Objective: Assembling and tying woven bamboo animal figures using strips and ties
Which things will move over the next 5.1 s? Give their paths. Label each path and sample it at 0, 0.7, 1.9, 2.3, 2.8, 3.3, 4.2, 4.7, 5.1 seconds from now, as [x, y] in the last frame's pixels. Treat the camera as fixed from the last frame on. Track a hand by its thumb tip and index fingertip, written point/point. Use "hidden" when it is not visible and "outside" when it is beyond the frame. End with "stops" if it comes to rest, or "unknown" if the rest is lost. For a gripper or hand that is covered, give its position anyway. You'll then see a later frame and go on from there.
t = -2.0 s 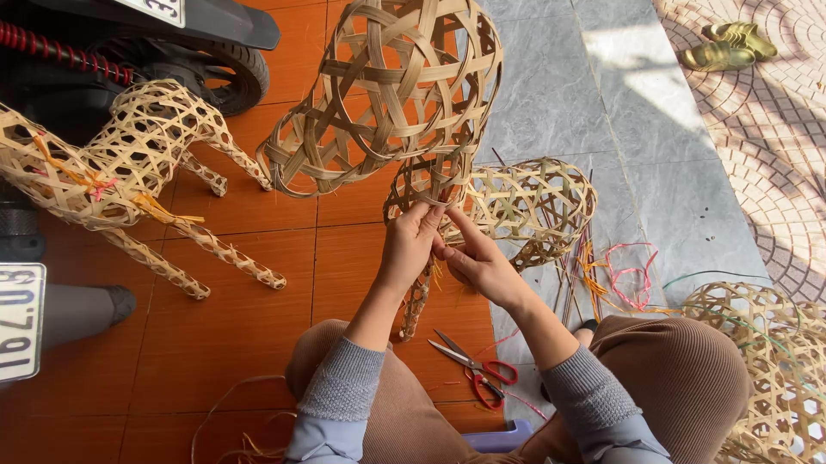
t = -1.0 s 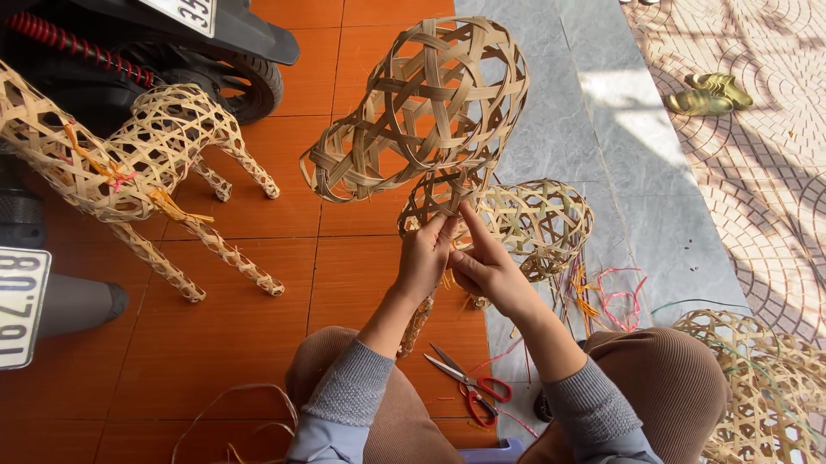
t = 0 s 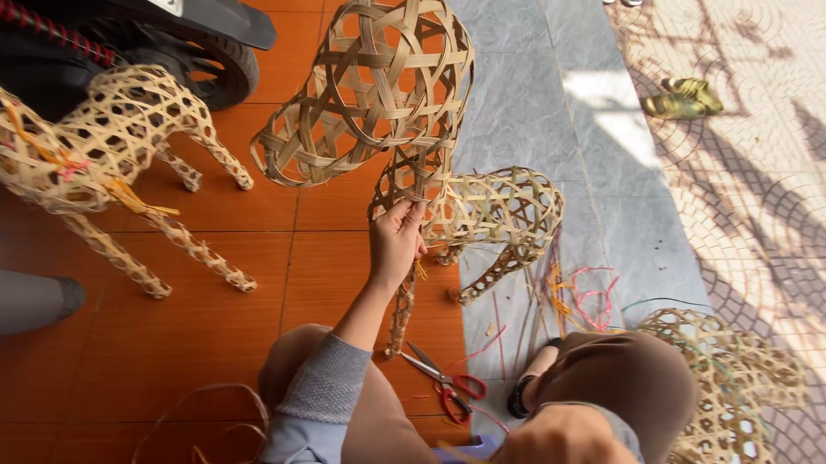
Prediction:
yellow tie strip: [458, 452] [489, 390] hidden [463, 223] [444, 212] [424, 212] [409, 212] [409, 214] [416, 216]
left hand: [423, 204]/[427, 226] [415, 205]/[424, 208] [410, 207]/[413, 203] [426, 211]/[427, 205] [442, 216]/[448, 221] [428, 216]/[439, 224] [396, 228]/[399, 206] [396, 223]/[402, 228] [403, 226]/[412, 233]
right hand: outside/[599, 461] outside/[564, 442] outside [474, 233]/[479, 233] [461, 215]/[455, 215] [430, 216]/[424, 210] [414, 210]/[407, 210] [420, 213]/[412, 208] [425, 219]/[415, 211]

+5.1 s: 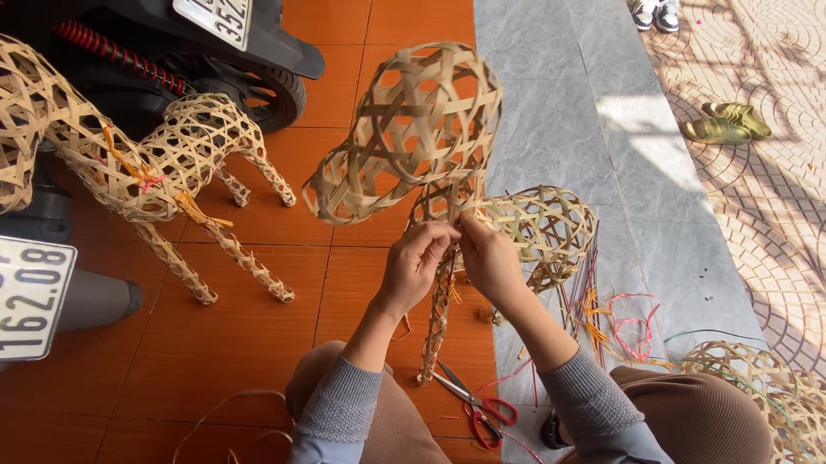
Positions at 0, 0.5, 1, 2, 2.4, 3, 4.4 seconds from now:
yellow tie strip: [457, 228] [462, 235] [446, 268] [430, 280] [424, 288] [422, 266] [477, 224]
left hand: [445, 236]/[454, 243] [456, 242]/[459, 242] [455, 249]/[457, 249] [447, 245]/[446, 242] [437, 247]/[439, 250] [448, 252]/[449, 261] [463, 248]/[459, 251]
right hand: [464, 232]/[455, 224] [468, 275]/[473, 229] [473, 236]/[467, 240] [456, 244]/[452, 243] [480, 230]/[476, 235] [469, 233]/[470, 247] [479, 244]/[446, 226]

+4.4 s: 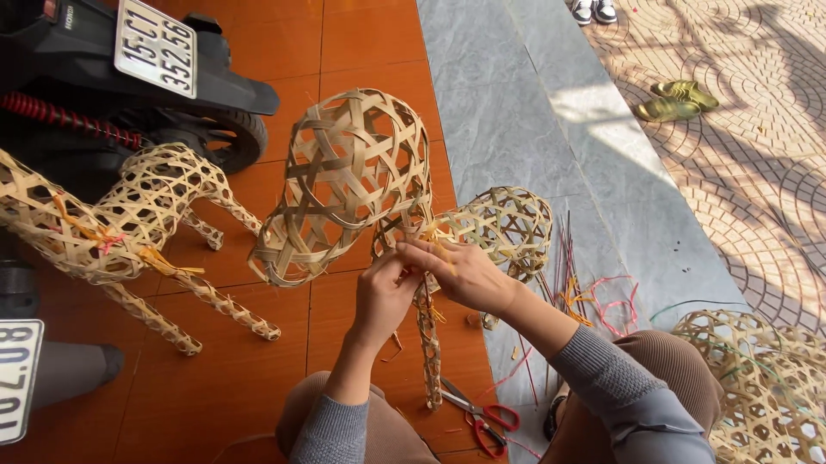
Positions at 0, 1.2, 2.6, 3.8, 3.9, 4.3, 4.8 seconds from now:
woven bamboo animal figure: [413, 226] [420, 212] [430, 233] [404, 230] [398, 229] [381, 238] [339, 207]
left hand: [423, 265]/[419, 268] [422, 247]/[421, 252] [416, 263]/[382, 241] [414, 274]/[393, 250] [398, 275]/[378, 248] [377, 285]/[356, 246] [306, 256]/[277, 231]
right hand: [435, 259]/[399, 247] [423, 246]/[412, 241] [411, 344]/[416, 335] [479, 298]/[470, 283] [491, 286]/[489, 265] [518, 298]/[514, 296] [681, 275]/[677, 275]

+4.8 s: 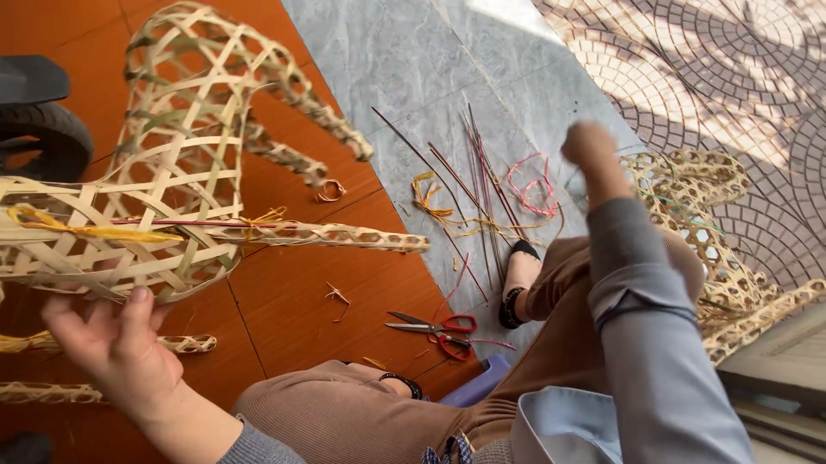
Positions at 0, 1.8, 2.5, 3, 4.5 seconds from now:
woven bamboo animal figure: [148, 219] hidden [331, 214] stops
narrow woven bamboo leg tube: [764, 318] [762, 330] outside [267, 348] [326, 314]
right hand: [579, 141]/[576, 142] [677, 357]/[685, 353] [641, 190]/[625, 153] [406, 215]/[406, 203] [371, 229]/[371, 214]

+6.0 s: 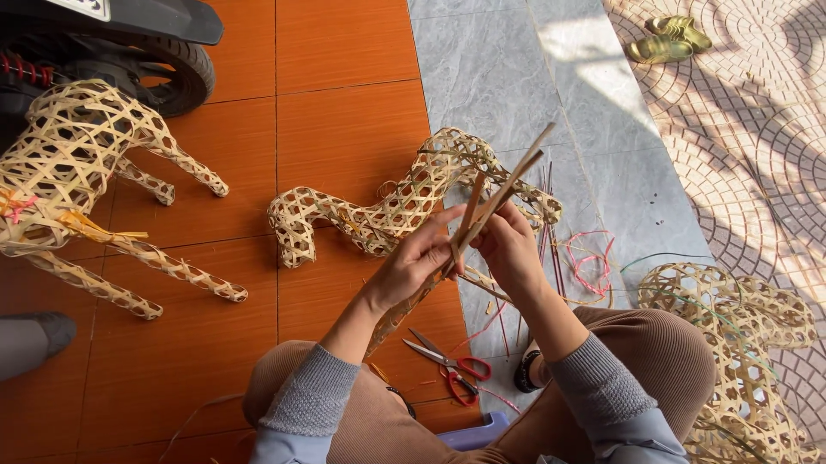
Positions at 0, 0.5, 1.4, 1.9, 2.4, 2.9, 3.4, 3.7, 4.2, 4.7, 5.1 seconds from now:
narrow woven bamboo leg tube: [403, 307] [408, 265] [336, 310] [324, 307] [330, 313] [311, 292] [356, 297] [353, 303] [357, 272] [390, 287] [385, 282]
left hand: [450, 244]/[470, 217] [440, 231]/[443, 206] [446, 256]/[446, 270] [459, 266]/[455, 268] [450, 262]/[451, 261] [464, 280]/[455, 294] [468, 317]/[448, 335] [462, 271]/[451, 277] [463, 274]/[465, 261] [457, 262]/[459, 261] [465, 261]/[458, 253]
right hand: [482, 213]/[482, 215] [484, 224]/[486, 223] [560, 197]/[556, 195] [473, 253]/[467, 250] [465, 262]/[463, 260] [464, 262]/[466, 262] [466, 300]/[450, 295] [456, 267]/[453, 268] [473, 269]/[471, 282] [463, 275]/[456, 232] [467, 245]/[468, 257]

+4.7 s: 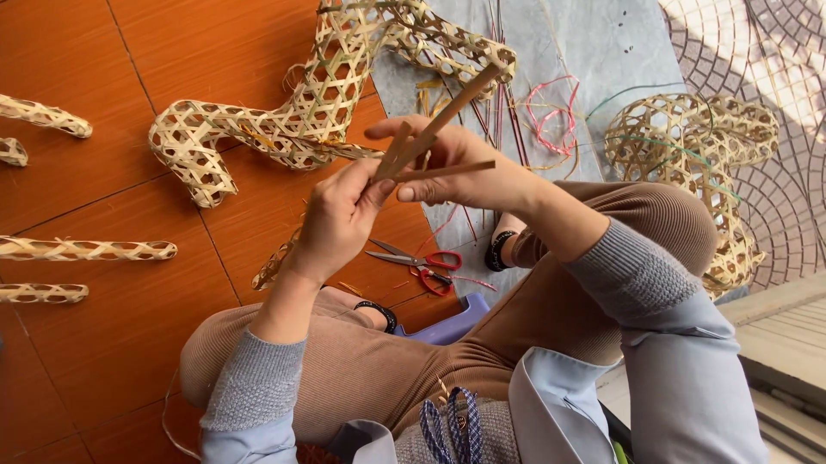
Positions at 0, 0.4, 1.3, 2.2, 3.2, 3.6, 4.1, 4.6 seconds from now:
narrow woven bamboo leg tube: [303, 235] [297, 228] [252, 241] [217, 306] [215, 297] [171, 290] [241, 279] [208, 240]
short pink tie string: [475, 281] [475, 281] [458, 210] [309, 234] [322, 260] [312, 241] [343, 229] [406, 244]
left hand: [385, 178]/[389, 174] [398, 170]/[388, 162] [321, 153]/[317, 145] [349, 201]/[359, 209] [340, 186]/[344, 172] [331, 182]/[340, 181] [372, 219]/[386, 199] [390, 223]/[412, 215]
right hand: [393, 197]/[373, 137] [391, 153]/[398, 167] [446, 218]/[459, 221] [358, 179]/[361, 195] [356, 162]/[357, 173] [366, 208]/[355, 207] [402, 171]/[391, 172] [427, 152]/[417, 158]

